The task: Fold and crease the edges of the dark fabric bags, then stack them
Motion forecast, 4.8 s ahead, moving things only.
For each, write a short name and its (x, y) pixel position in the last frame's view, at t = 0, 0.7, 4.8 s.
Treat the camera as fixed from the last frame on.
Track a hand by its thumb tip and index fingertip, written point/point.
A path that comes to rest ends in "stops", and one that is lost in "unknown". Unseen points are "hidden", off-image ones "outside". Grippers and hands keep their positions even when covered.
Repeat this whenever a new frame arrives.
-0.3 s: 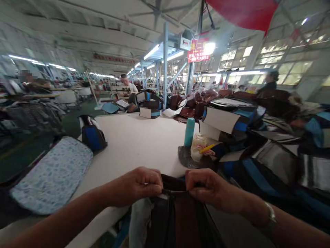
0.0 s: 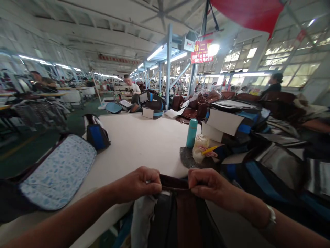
dark fabric bag with brown and blue stripe: (179, 217) (170, 217) hidden
dark fabric bag with brown and blue stripe: (97, 134) (97, 134) (104, 133)
left hand: (163, 189)/(155, 194) (170, 190)/(153, 197) (119, 131)/(119, 130)
right hand: (193, 192)/(196, 195) (178, 189)/(179, 191) unknown

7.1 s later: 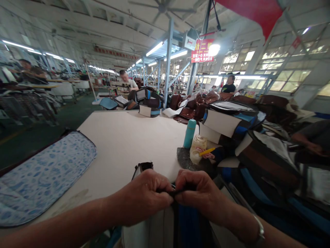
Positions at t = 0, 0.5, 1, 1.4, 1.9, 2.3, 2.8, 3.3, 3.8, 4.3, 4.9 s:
dark fabric bag with brown and blue stripe: (173, 217) (171, 225) (182, 231) (174, 222) (138, 242) (138, 239) (143, 234) (144, 232) stops
left hand: (169, 202)/(165, 210) (177, 200)/(161, 214) (181, 215)/(173, 225) (163, 199)/(154, 207) (145, 221)/(137, 221) (153, 215)/(142, 221) (151, 211)/(146, 217) (151, 210)/(148, 217) (153, 211)/(147, 216) (150, 207)/(146, 214) (141, 205)/(136, 213)
right hand: (177, 200)/(179, 197) (189, 209)/(177, 214) (193, 219)/(192, 216) (173, 193)/(173, 198) (148, 226)/(150, 199) (157, 223)/(151, 196) (160, 210)/(153, 195) (157, 219)/(153, 195) (158, 212)/(155, 194) (163, 204)/(157, 193) (160, 199)/(154, 199)

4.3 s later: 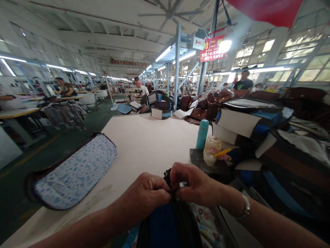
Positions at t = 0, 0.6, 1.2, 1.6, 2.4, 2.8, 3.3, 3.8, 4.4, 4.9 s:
dark fabric bag with brown and blue stripe: (167, 218) (165, 219) (164, 227) (166, 227) (175, 223) (176, 224) (177, 222) (181, 222) (177, 225) (179, 222)
left hand: (169, 199)/(166, 205) (161, 197)/(157, 203) (173, 201)/(156, 211) (174, 202)/(160, 213) (167, 208)/(165, 210) (172, 209)/(160, 213) (170, 192)/(166, 207) (165, 206)/(167, 212) (170, 206)/(168, 212) (178, 210)/(162, 216)
right hand: (180, 198)/(174, 187) (177, 193)/(172, 192) (181, 209)/(172, 207) (175, 202)/(186, 206) (179, 209)/(188, 206) (179, 209)/(187, 208) (178, 210)/(191, 207) (176, 204)/(181, 204) (179, 206)/(179, 207) (193, 207)/(192, 212)

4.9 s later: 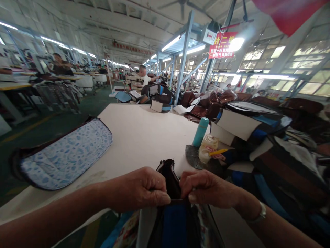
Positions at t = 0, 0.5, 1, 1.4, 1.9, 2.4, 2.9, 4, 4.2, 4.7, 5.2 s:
dark fabric bag with brown and blue stripe: (173, 214) (176, 214) (183, 196) (135, 214) (137, 221) (159, 224) (169, 225) (176, 221) (176, 221) (176, 222) (175, 224)
left hand: (173, 202)/(155, 206) (166, 197)/(158, 204) (181, 200)/(172, 197) (207, 234)/(201, 223) (148, 174)/(150, 188) (169, 219)/(169, 211) (178, 219)/(174, 213) (182, 207)/(180, 212) (183, 208)/(182, 212) (189, 210)/(181, 208) (180, 203)/(180, 212)
right hand: (189, 201)/(186, 205) (189, 196)/(201, 205) (193, 160)/(198, 183) (138, 212)/(135, 207) (171, 204)/(170, 192) (177, 204)/(181, 204) (186, 215)/(187, 203) (195, 212)/(194, 201) (199, 212)/(195, 202) (197, 209)/(196, 203) (194, 206)/(193, 205)

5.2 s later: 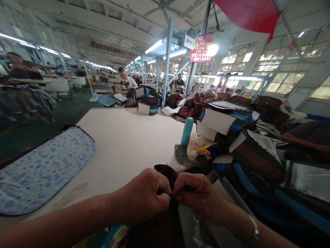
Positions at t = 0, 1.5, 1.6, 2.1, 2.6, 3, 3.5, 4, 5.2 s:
dark fabric bag with brown and blue stripe: (160, 220) (169, 222) (169, 222) (167, 222) (168, 215) (176, 218) (177, 214) (174, 217) (179, 219)
left hand: (164, 200)/(165, 209) (170, 206)/(163, 211) (170, 206)/(164, 211) (179, 201)/(174, 208) (155, 203)/(162, 188) (188, 207)/(183, 202) (180, 199)/(180, 203) (177, 198)/(178, 205) (187, 201)/(175, 208)
right hand: (178, 200)/(176, 199) (182, 207)/(190, 213) (185, 206)/(185, 211) (188, 201)/(189, 207) (177, 220)/(185, 208) (204, 222)/(192, 195) (191, 198)/(189, 196) (192, 198)/(187, 199) (192, 207)/(200, 213)

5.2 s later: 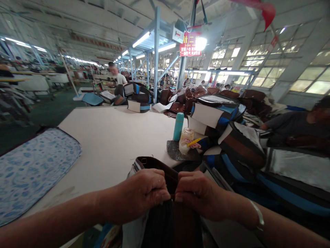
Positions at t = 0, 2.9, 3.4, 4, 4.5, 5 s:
dark fabric bag with brown and blue stripe: (162, 214) hidden hidden hidden (254, 160) (254, 160)
dark bag with blue patterned lining: (35, 174) (35, 174) (35, 174) (84, 202) (151, 204) (159, 205)
left hand: (171, 195)/(158, 204) (137, 194)/(141, 191) outside (83, 193)/(79, 198) (130, 198)/(134, 198) (168, 172)/(177, 184)

